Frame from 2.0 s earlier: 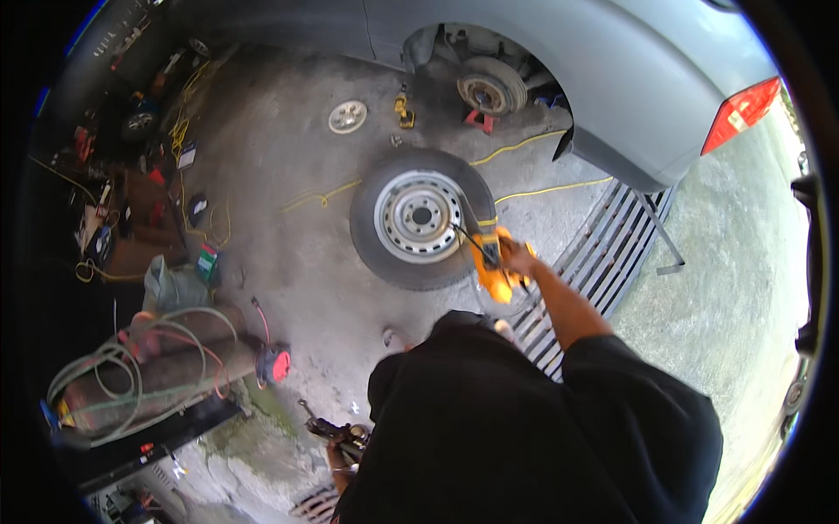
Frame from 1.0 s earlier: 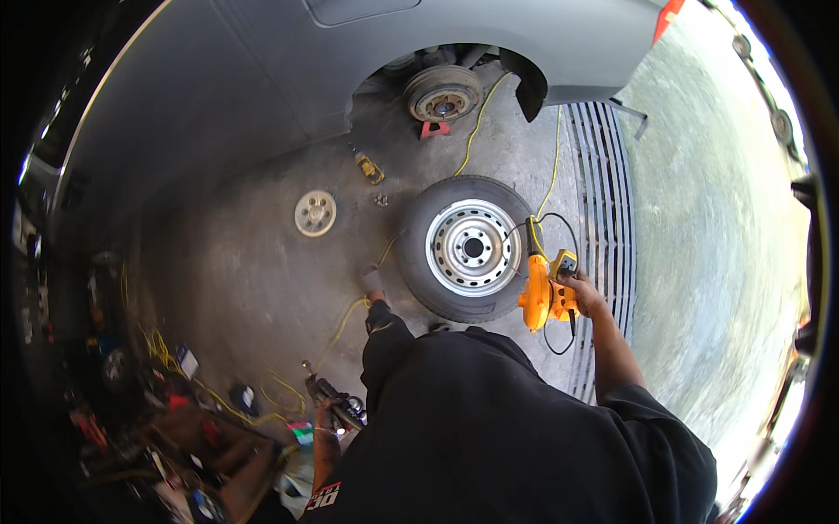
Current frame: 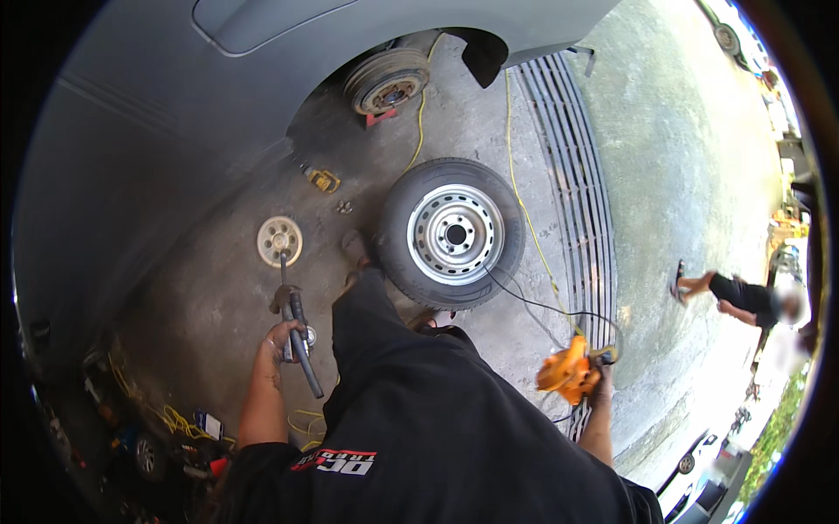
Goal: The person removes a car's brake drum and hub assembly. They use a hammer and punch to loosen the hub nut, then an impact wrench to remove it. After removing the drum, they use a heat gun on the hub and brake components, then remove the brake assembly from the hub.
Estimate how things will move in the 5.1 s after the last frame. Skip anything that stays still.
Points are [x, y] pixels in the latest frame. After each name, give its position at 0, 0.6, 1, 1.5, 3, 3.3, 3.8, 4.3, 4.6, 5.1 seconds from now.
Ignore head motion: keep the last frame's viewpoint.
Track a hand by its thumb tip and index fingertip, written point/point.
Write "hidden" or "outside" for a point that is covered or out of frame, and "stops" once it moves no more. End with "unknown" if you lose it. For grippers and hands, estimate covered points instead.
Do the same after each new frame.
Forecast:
orange electric blower: [570, 371] [678, 262] [614, 153] [538, 120] hidden hidden hidden hidden hidden hidden
claw hammer: [296, 338] [288, 302] [330, 275] [391, 202] [426, 205] [415, 233] [416, 229] [431, 206] [442, 204] [461, 150]
black-handled impact driver (punch): [298, 314] [288, 277] [337, 236] [394, 192] [409, 192] [400, 230] [403, 220] [411, 196] [429, 190] [458, 147]
blue spray can: [305, 341] [292, 307] [337, 276] [403, 201] [423, 191] [364, 176] [346, 186] stops
long screwdriver with red handle: [285, 278] [274, 245] [318, 209] [385, 158] [398, 202] [395, 240] [380, 229] [387, 204] [406, 188] [425, 201]
left hand: [302, 326]/[305, 333] [292, 289]/[296, 297] [332, 262]/[337, 263] [402, 200]/[397, 201] [424, 198]/[427, 197] [409, 227]/[410, 223] [415, 220]/[417, 218] [427, 200]/[425, 201] [452, 199]/[443, 198] [429, 234]/[424, 234]
right hand: [600, 360]/[597, 356] [715, 248]/[709, 246] [618, 129]/[623, 129] [525, 132]/[523, 115] [432, 196]/[412, 191] [369, 182]/[360, 171] [347, 192]/[342, 175] [415, 210]/[411, 212] [430, 205]/[426, 203] [457, 151]/[452, 151]

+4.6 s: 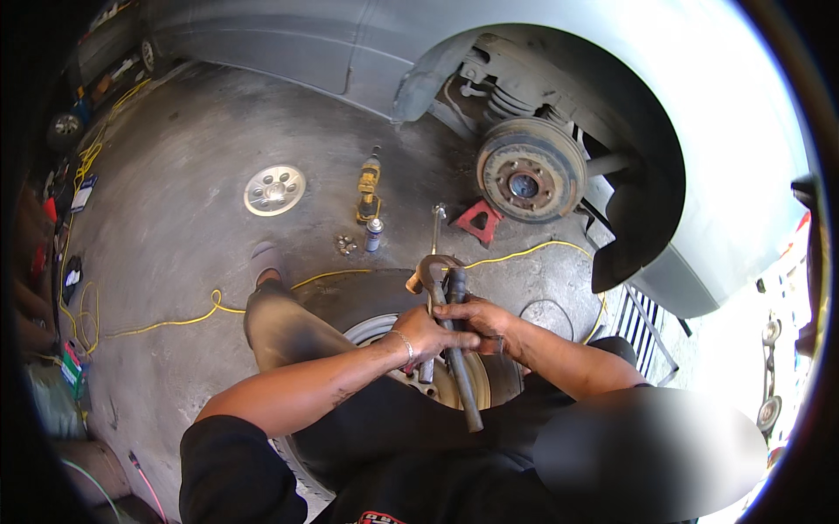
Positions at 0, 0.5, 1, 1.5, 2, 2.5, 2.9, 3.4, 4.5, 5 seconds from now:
claw hammer: [448, 334] [556, 284] [585, 262] [573, 254] [594, 263] [572, 282] [543, 272] [610, 284] [576, 281] [579, 284]
black-handled impact driver (punch): [458, 296] [556, 275] [579, 256] [570, 248] [595, 249] [557, 266] [509, 290] [490, 262] [508, 201] [505, 183]
long screwdriver with red handle: [434, 262] [432, 311] [286, 232] [320, 224] [332, 216] stops
left hand: [471, 341]/[456, 333] [384, 350]/[379, 345] [269, 264]/[261, 261] [315, 249]/[305, 242] [559, 264]/[541, 245] [539, 291]/[531, 289] [508, 310]/[506, 297] [503, 282]/[499, 280] [507, 217]/[505, 188] [507, 198]/[498, 179]
right hand: [438, 311]/[431, 312] [553, 275]/[541, 277] [584, 245]/[569, 249] [571, 242]/[561, 248] [597, 234]/[582, 239] [575, 253]/[553, 262] [548, 254]/[528, 246] [617, 238]/[598, 240] [568, 244]/[562, 250] [571, 248]/[566, 255]

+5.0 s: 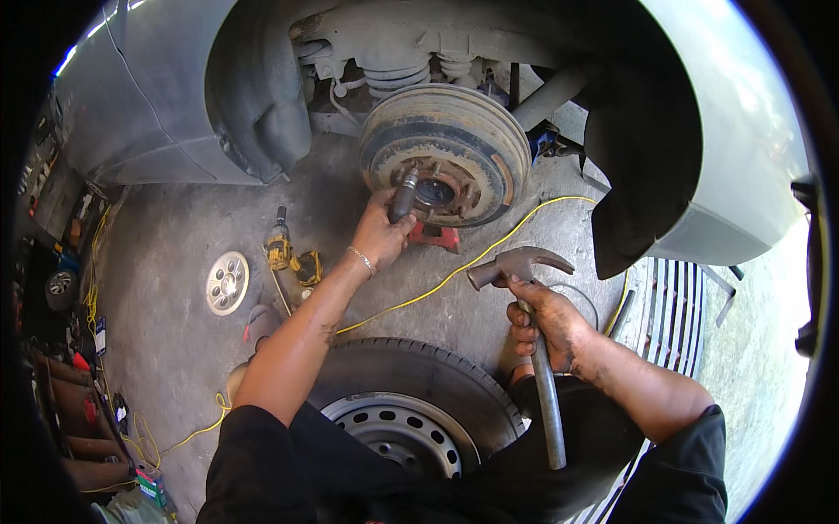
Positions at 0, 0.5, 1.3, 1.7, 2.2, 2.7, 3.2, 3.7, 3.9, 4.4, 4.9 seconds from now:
claw hammer: [536, 334] [536, 335] [536, 333] [538, 332] [509, 321] [426, 314] [423, 273] [452, 357] [469, 338] [468, 329] [427, 299]
black-handled impact driver (punch): [404, 198] [406, 194] [401, 210] [401, 218] [405, 216] [419, 217] [423, 202] [415, 220] stops
left hand: [412, 219]/[396, 195] [414, 213]/[400, 194] [400, 172]/[422, 199] [411, 188]/[413, 202] [413, 179]/[420, 199] [427, 177]/[432, 197] [426, 179]/[432, 197] [440, 186]/[428, 207] [431, 178]/[427, 205] [430, 178]/[431, 197] [430, 176]/[431, 195]
right hand: [509, 280]/[507, 289] [511, 278]/[508, 289] [509, 278]/[507, 286] [513, 276]/[507, 285] [491, 308]/[487, 290] [438, 333]/[428, 305] [422, 315]/[413, 284] [453, 368]/[449, 348] [471, 349]/[469, 332] [465, 341]/[464, 325] [428, 325]/[430, 303]

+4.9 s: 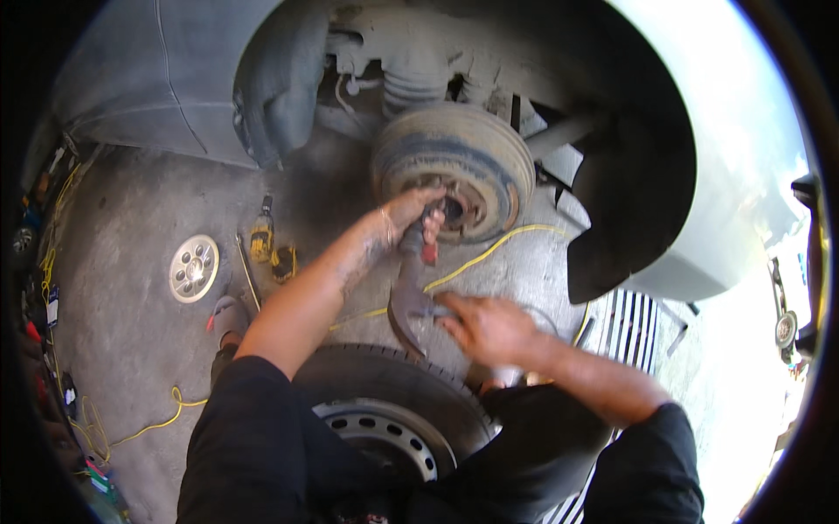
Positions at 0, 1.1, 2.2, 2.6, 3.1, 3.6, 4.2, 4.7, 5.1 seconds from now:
claw hammer: [439, 309] [488, 326] [480, 343] [483, 343] [485, 343] [481, 343] [466, 348] [470, 326] [478, 355]
black-handled impact driver (punch): [419, 227] [415, 225] [427, 276] [430, 275] stops
left hand: [444, 192]/[441, 209] [430, 189]/[433, 208] [449, 270]/[444, 263] [450, 265]/[447, 256] [451, 259]/[445, 259] [453, 247]/[446, 258] [459, 246]/[455, 254] [463, 252]/[459, 257] [458, 247]/[454, 255]
right hand: [440, 334]/[439, 314] [488, 335]/[487, 328] [480, 350]/[478, 345] [482, 349]/[480, 343] [484, 349]/[482, 342] [481, 350]/[479, 342] [466, 357]/[460, 342] [468, 345]/[463, 335] [479, 360]/[474, 350]

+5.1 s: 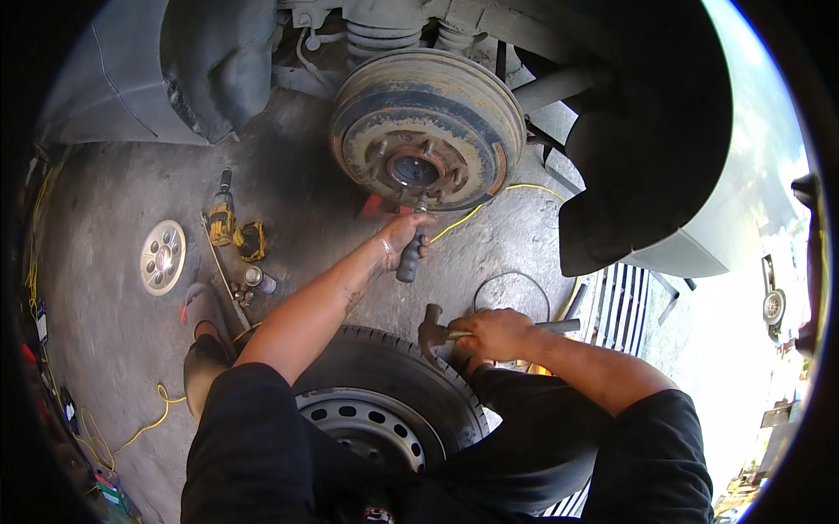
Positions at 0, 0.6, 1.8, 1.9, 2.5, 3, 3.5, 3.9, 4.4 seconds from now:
claw hammer: [461, 334] [422, 298] [451, 292] stops
black-handled impact driver (punch): [412, 246] [410, 249] [392, 242] [401, 245] stops
left hand: [435, 215]/[432, 223] [401, 208]/[415, 222] [383, 256]/[396, 270] [386, 256]/[402, 275] [378, 259]/[395, 278] [392, 260]/[401, 274] [387, 260]/[399, 277] [389, 262]/[401, 282] [395, 264]/[401, 281]
right hand: [463, 343]/[457, 329] [423, 261]/[409, 266] [397, 218]/[389, 219] [410, 221]/[393, 217] [409, 233]/[397, 219] [415, 240]/[399, 220] [410, 230]/[399, 215] [416, 232]/[400, 213] [408, 232]/[398, 216]

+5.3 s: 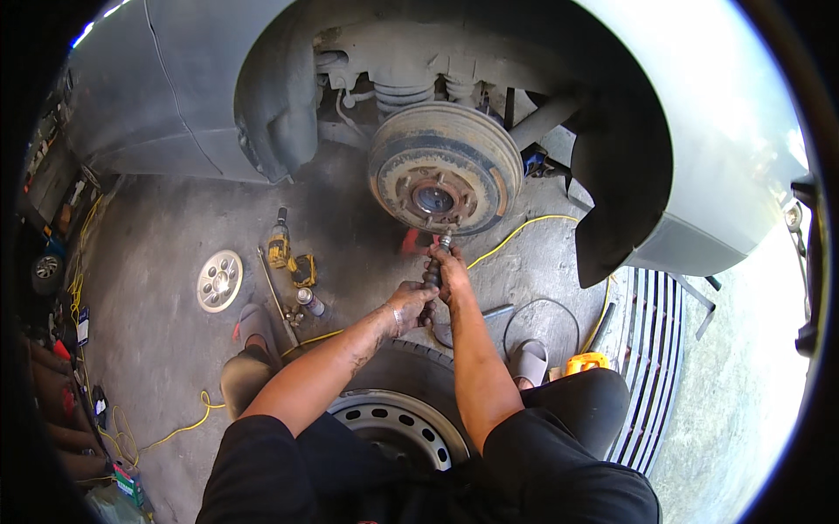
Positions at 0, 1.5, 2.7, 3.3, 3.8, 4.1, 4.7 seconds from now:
black-handled impact driver (punch): [434, 272] [429, 270] [412, 274] [322, 273] [400, 217] [402, 215] [404, 222]
left hand: [436, 288]/[433, 291] [424, 283]/[429, 296] [411, 295]/[406, 299] [334, 282]/[334, 288] [401, 236]/[389, 239] [404, 233]/[397, 243] [412, 249]/[389, 224]
right hand: [432, 244]/[438, 241] [424, 242]/[430, 237] [431, 233]/[421, 238] [387, 288]/[392, 295] [420, 196]/[395, 194] [422, 196]/[400, 197] [418, 193]/[403, 186]

